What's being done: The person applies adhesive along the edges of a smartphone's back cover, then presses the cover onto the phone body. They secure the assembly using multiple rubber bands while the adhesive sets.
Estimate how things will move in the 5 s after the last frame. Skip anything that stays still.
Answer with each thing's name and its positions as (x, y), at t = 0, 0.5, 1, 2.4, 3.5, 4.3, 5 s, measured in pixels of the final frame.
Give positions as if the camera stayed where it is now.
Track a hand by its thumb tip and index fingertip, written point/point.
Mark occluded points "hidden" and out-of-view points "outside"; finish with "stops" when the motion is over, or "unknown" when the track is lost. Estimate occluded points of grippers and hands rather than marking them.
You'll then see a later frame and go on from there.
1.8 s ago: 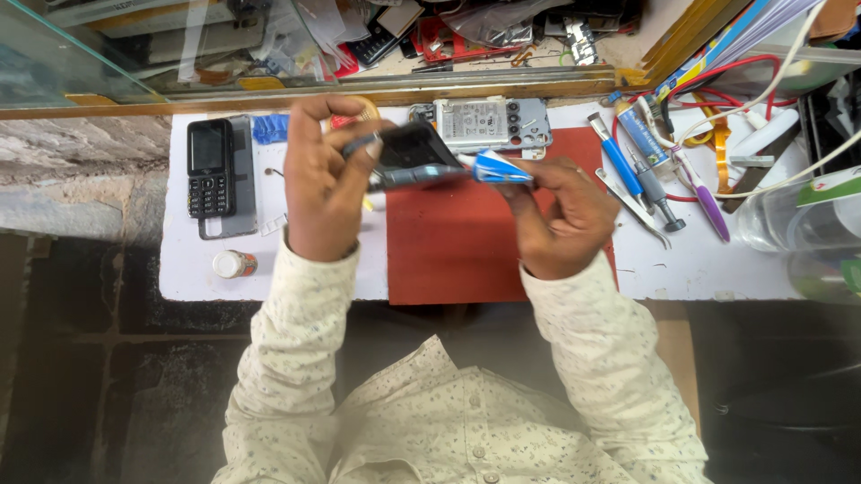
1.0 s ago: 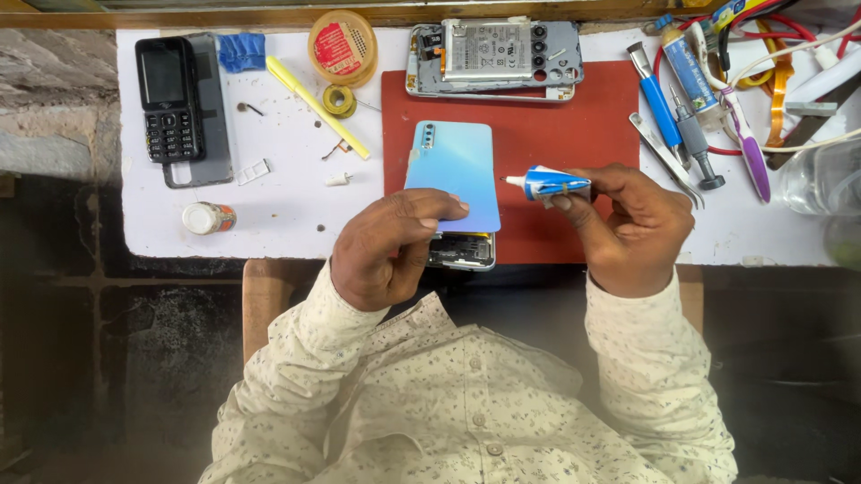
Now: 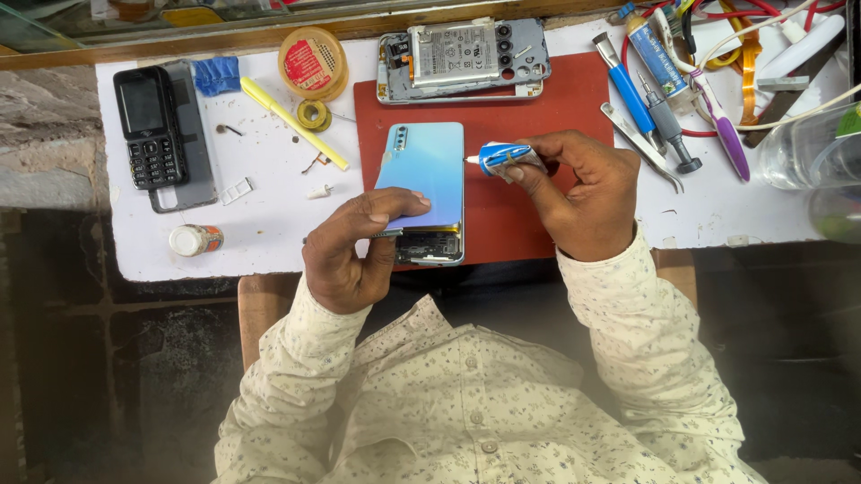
blue and white glue tube: (504, 157) (498, 156) (504, 168) (524, 215) (527, 207) (519, 175) (515, 150)
left hand: (397, 225)/(386, 216) (397, 225)/(385, 216) (400, 221)/(392, 213) (425, 224)/(415, 217) (427, 229)/(419, 220) (424, 224)/(414, 216) (418, 222)/(403, 216)
right hand: (509, 163)/(515, 147) (506, 161)/(507, 144) (519, 171)/(516, 154) (537, 222)/(535, 199) (539, 211)/(538, 190) (527, 179)/(526, 162) (524, 157)/(528, 136)

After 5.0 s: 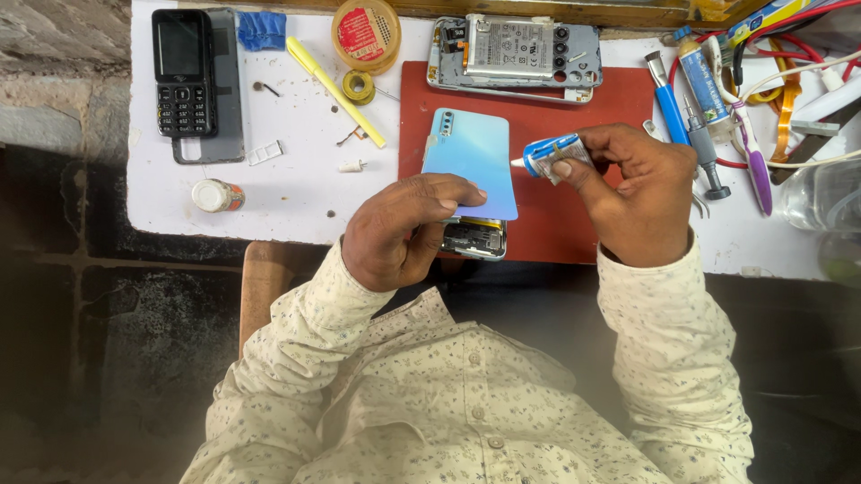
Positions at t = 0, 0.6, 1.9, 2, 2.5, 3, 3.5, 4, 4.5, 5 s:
smartphone with light blue back cover: (468, 177) (468, 179) (493, 72) (502, 62) (499, 64) (534, 127) (510, 154) (496, 163) stops
blue and white glue tube: (552, 155) (548, 139) (580, 98) (577, 83) (613, 109) (661, 167) (537, 197) (490, 256) (464, 290) (463, 293)
left hand: (450, 212)/(445, 202) (444, 209)/(443, 202) (469, 70)/(499, 44) (479, 52)/(511, 35) (523, 70)/(518, 35) (471, 117)/(478, 95) (472, 165)/(429, 142) (443, 260)/(438, 255) (413, 286)/(405, 286) (387, 282)/(383, 283)
right hand: (559, 162)/(567, 143) (552, 144)/(555, 127) (590, 136)/(595, 79) (587, 119)/(596, 69) (616, 156)/(639, 100) (654, 204)/(685, 151) (546, 221)/(556, 170) (504, 270)/(494, 229) (470, 308)/(470, 271) (470, 310)/(463, 271)

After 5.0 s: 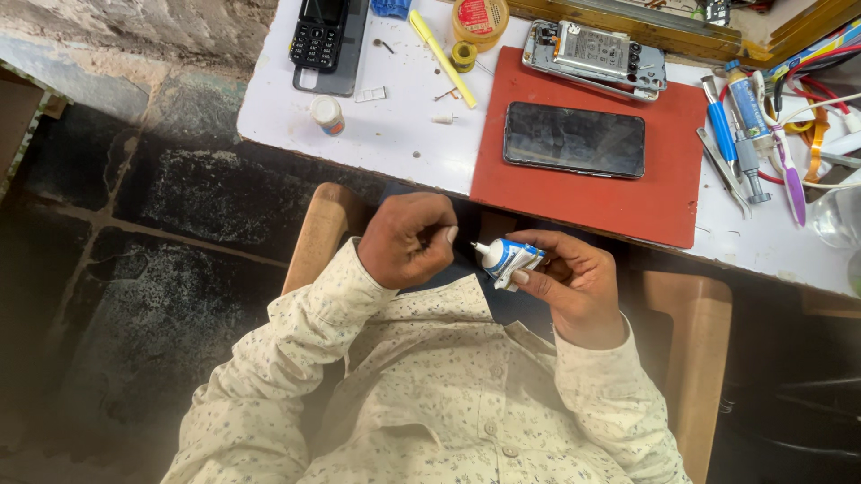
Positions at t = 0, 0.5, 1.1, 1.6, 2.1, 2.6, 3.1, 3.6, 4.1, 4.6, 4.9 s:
blue and white glue tube: (511, 261) (501, 232) (394, 195) (419, 212) (465, 233) (499, 260) (502, 262) (500, 260) (500, 260) (499, 255) (497, 243)
small white glue cap: (443, 118) (443, 118) hidden hidden (521, 155) (557, 200) (549, 210) (545, 206) (542, 206) (529, 212) (528, 242)
left hand: (445, 233)/(442, 232) (402, 194)/(396, 184) (370, 171)/(384, 162) (421, 176)/(432, 173) (479, 192)/(488, 182) (520, 238)/(519, 220) (526, 237)/(525, 221) (525, 235)/(524, 218) (526, 234)/(525, 217) (530, 234)/(515, 219) (533, 270)/(523, 198)
right hand: (515, 277)/(514, 240) (509, 254)/(512, 216) (466, 120)/(463, 101) (478, 108)/(472, 104) (533, 151)/(530, 141) (563, 206)/(573, 180) (553, 213)/(559, 192) (550, 212)/(557, 190) (551, 211)/(556, 190) (536, 218)/(539, 197) (531, 238)/(535, 231)

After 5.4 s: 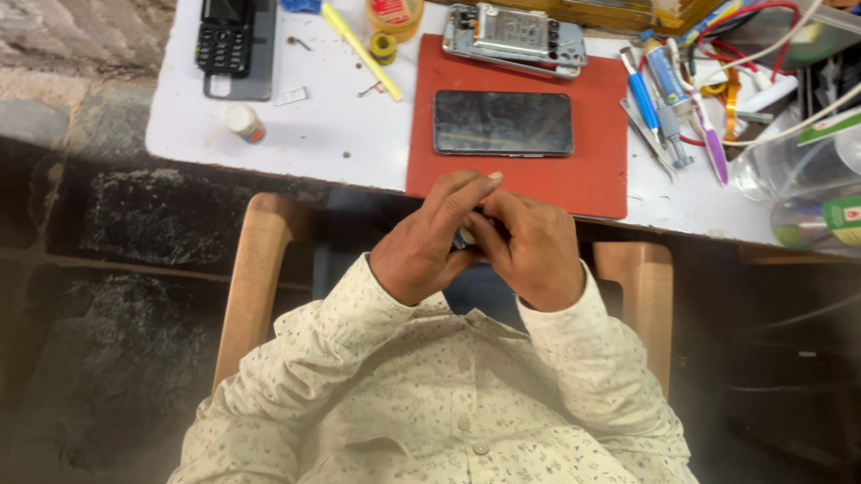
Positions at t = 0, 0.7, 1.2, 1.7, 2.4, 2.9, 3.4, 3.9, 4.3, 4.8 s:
smartphone with light blue back cover: (502, 124) (502, 124) (502, 124) (508, 114) (530, 84) (558, 106) (557, 84) (549, 56) (547, 60) (522, 131)
blue and white glue tube: (465, 235) (776, 74) (763, 51) stops
left hand: (482, 262)/(494, 177) (469, 179)/(450, 114) (459, 168)/(457, 82) (479, 143)/(456, 65) (484, 89)/(483, 56) (517, 112)/(538, 83) (542, 73)/(554, 39) (555, 2)/outside (553, 12)/outside (514, 164)/(537, 143)
right hand: (467, 214)/(487, 219) (805, 88)/(833, 98) (549, 165)/(559, 111) (571, 132)/(560, 103) (568, 122)/(572, 105) (588, 115)/(601, 85) (600, 75)/(618, 48) (591, 2)/outside (603, 6)/outside (563, 153)/(560, 140)

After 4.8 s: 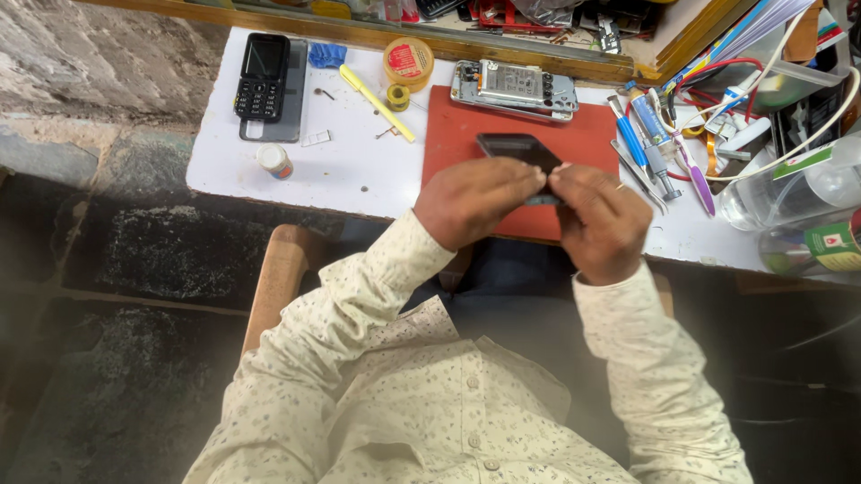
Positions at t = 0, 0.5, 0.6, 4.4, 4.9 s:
smartphone with light blue back cover: (522, 165) (517, 174) (517, 173) (506, 176) (506, 176)
left hand: (515, 197)/(536, 177) (516, 231)/(536, 207) (523, 239)/(543, 207) (529, 213)/(514, 171) (528, 212)/(513, 167)
right hand: (560, 187)/(557, 174) (562, 218)/(546, 204) (569, 218)/(550, 204) unknown

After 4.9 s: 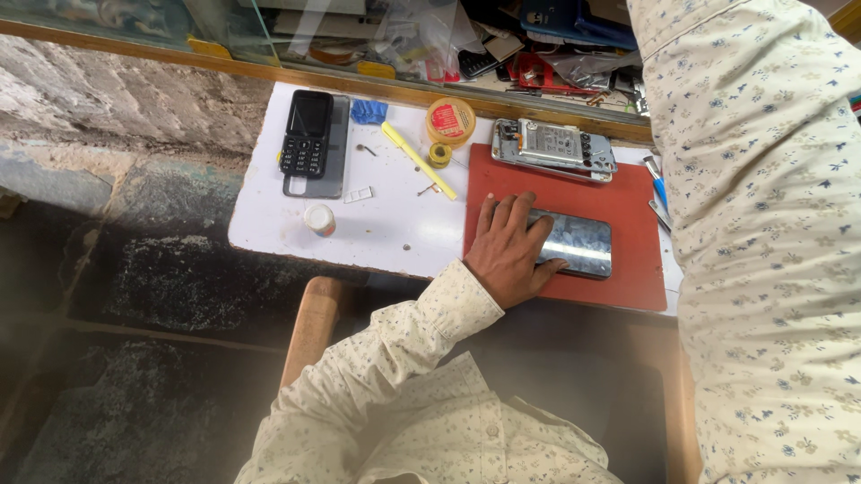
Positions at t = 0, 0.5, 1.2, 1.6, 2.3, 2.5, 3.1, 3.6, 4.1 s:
smartphone with light blue back cover: (554, 243) (554, 243) (554, 243) (554, 243) (554, 243) (554, 243) (544, 236) (550, 221) (531, 212)
pink rubber band: hidden hidden hidden (488, 133) (554, 342) (584, 328) hidden hidden hidden
left hand: (560, 265)/(546, 220) (563, 267)/(550, 220) (560, 266)/(557, 207) (530, 220)/(522, 199) (522, 325)/(516, 324) (542, 334)/(530, 319) (500, 252)/(477, 204) (510, 223)/(508, 199) (513, 216)/(512, 195)

